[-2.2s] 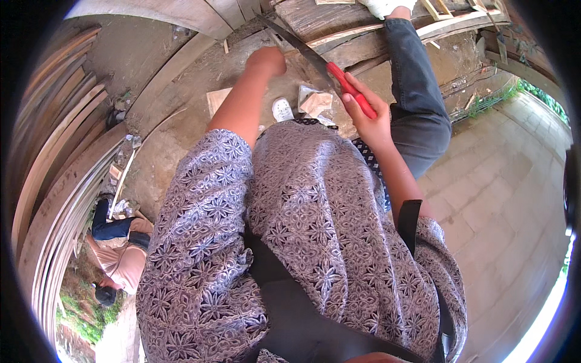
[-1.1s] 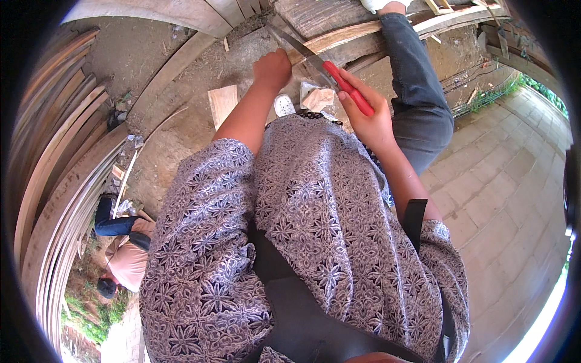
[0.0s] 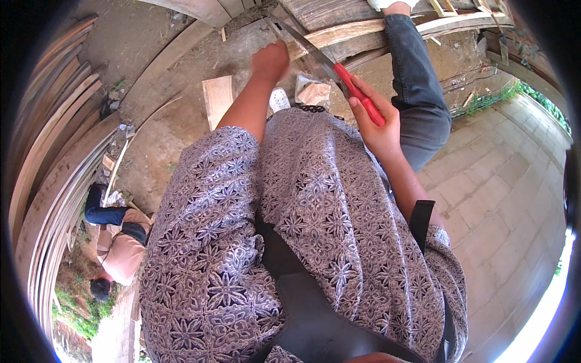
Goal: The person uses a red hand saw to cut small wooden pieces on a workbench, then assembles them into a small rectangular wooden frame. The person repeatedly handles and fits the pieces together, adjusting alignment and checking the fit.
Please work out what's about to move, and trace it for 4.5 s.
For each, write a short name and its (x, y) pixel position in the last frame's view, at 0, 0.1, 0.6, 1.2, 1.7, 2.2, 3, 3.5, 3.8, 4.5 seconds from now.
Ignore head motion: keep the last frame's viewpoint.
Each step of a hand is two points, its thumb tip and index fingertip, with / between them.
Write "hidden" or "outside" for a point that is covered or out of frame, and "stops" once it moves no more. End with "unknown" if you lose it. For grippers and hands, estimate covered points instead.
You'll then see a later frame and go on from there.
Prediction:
red-handled hand saw: (334, 69) (334, 70) (353, 101) (320, 62) (315, 50) (348, 78) (331, 82) (345, 80) (335, 74) (337, 76)
left hand: (281, 52)/(278, 49) (281, 52)/(278, 49) (279, 53)/(277, 50) (289, 62)/(277, 49) (281, 59)/(273, 46) (283, 58)/(274, 47) (279, 56)/(275, 46) (283, 60)/(278, 45) stops
right hand: (352, 100)/(355, 79) (352, 102)/(355, 80) (378, 147)/(382, 120) (338, 93)/(340, 73) (328, 77)/(333, 58) (375, 121)/(380, 96) (357, 130)/(363, 104) (369, 130)/(377, 106) (359, 118)/(365, 95) (360, 119)/(367, 97)

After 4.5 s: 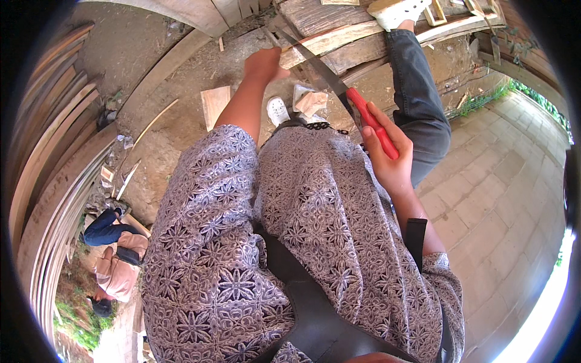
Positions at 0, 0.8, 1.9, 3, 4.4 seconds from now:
red-handled hand saw: (340, 88) (312, 79) (341, 82) (309, 63) (302, 58)
long pale splintered plank: (334, 39) (335, 30) (333, 34) (334, 34) (343, 29)
left hand: (285, 71)/(276, 57) (279, 65)/(270, 48) (279, 68)/(272, 48) (278, 69)/(272, 53) (279, 84)/(267, 69)
right hand: (363, 130)/(369, 107) (325, 109)/(328, 84) (356, 117)/(363, 96) (317, 86)/(322, 67) (309, 68)/(313, 56)

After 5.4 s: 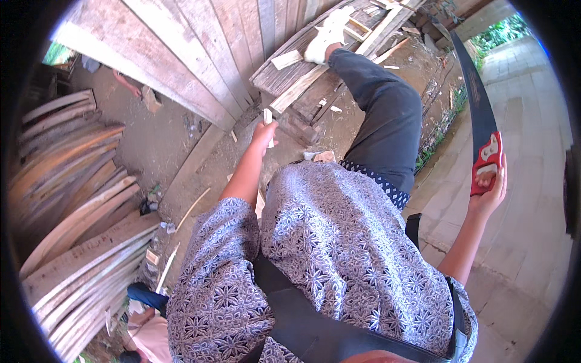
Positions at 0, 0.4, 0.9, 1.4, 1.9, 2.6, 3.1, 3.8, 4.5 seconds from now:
red-handled hand saw: (482, 113) (486, 155) (458, 105) (406, 15) (388, 12) stops
small rectangular wooden frame: (357, 30) (357, 30) (357, 30) (357, 30) (357, 30) (364, 28) (353, 23) (355, 34) (364, 19)
short wooden slat, darker grain: (268, 122) (253, 137) (241, 229) (264, 191) (292, 204) (297, 160) (302, 66) (299, 86) (294, 109)
left hand: (276, 123)/(273, 123) (262, 137)/(262, 141) (235, 209)/(244, 215) (256, 165)/(265, 172) (283, 177)/(293, 183) (308, 121)/(306, 130) (332, 40)/(320, 40) (326, 52)/(313, 54) (312, 94)/(287, 98)
right hand: (501, 167)/(500, 152) (496, 174)/(496, 165) (476, 124)/(476, 112) (403, 55)/(402, 40) (389, 49)/(386, 37) (358, 47)/(362, 24) (354, 41)/(351, 19) (346, 18)/(330, 20) (363, 15)/(346, 8)

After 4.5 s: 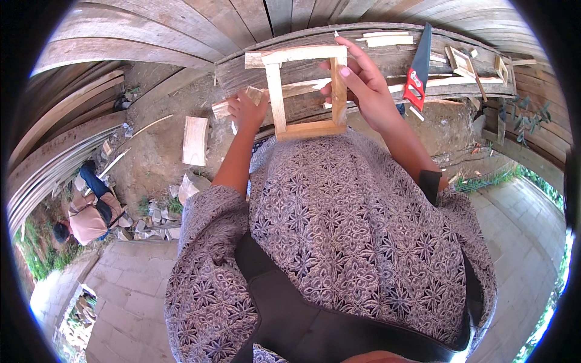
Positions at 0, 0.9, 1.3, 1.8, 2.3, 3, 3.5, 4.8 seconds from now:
small rectangular wooden frame: (304, 92) (283, 94) (285, 76) (265, 58) (283, 73) (274, 84) (265, 68) (271, 69)
short wooden slat, darker grain: (252, 96) hidden hidden hidden (276, 95) stops
left hand: (264, 99)/(240, 90) (253, 84)/(266, 90) (237, 69)/(272, 61) (285, 84)/(277, 66) (235, 76)/(232, 46) (241, 66)/(241, 49) (224, 56)/(231, 45) (227, 54)/(240, 41)
right hand: (341, 68)/(334, 41) (323, 67)/(315, 39) (317, 46)/(310, 21) (308, 59)/(293, 51) (331, 51)/(315, 50) (332, 61)/(300, 68) (334, 62)/(298, 69) (321, 67)/(304, 65)

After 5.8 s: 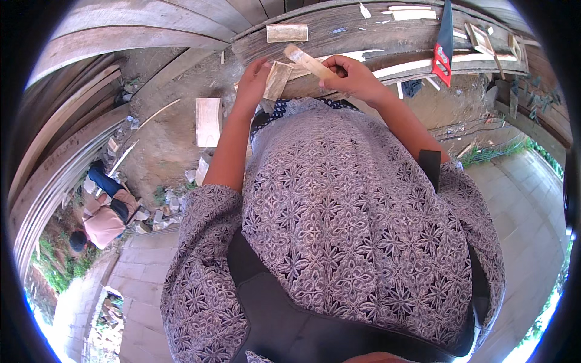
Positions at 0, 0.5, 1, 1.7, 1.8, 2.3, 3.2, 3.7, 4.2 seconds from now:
small rectangular wooden frame: (310, 64) (304, 57) (289, 70) (293, 67) stops
short wooden slat, darker grain: (277, 80) (261, 81) (287, 77) (290, 75) (290, 75) (288, 74) (291, 78) (279, 78) (269, 80)
short pale wooden slat: (287, 33) (287, 33) (287, 33) (287, 33) (287, 33) (287, 33) (299, 16) (303, 62) (278, 73)
left hand: (270, 65)/(266, 60) (273, 95)/(248, 84) (286, 84)/(277, 79) (285, 89)/(277, 80) (286, 88)/(279, 80) (284, 89)/(275, 80) (291, 96)/(278, 82) (280, 89)/(264, 72) (270, 90)/(254, 72)
right hand: (321, 83)/(322, 69) (332, 69)/(325, 62) (304, 83)/(301, 71) (300, 77)/(301, 75) (300, 76)/(301, 74) (306, 56)/(312, 55) (306, 37)/(318, 26) (304, 80)/(320, 60) (298, 83)/(302, 52)

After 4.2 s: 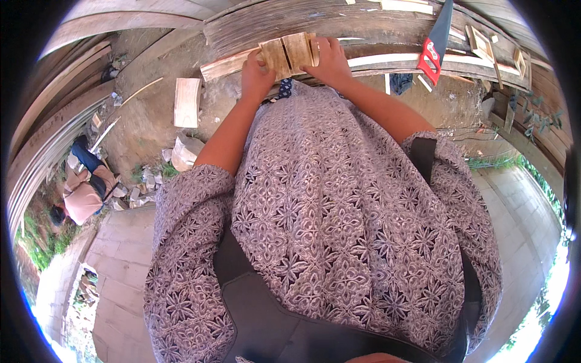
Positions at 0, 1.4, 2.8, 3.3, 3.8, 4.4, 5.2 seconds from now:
short wooden slat, darker grain: (275, 59) (288, 61) (283, 62) (283, 62) (285, 62) (277, 62) (282, 62)
short pale wooden slat: (300, 53) (310, 58) (315, 57) (315, 57) (318, 56) (310, 57) (315, 57)
left hand: (275, 69)/(260, 49) (287, 84)/(280, 39) (282, 84)/(273, 41) stops
right hand: (305, 67)/(315, 37) (316, 77)/(311, 35) (322, 74)/(316, 33) stops

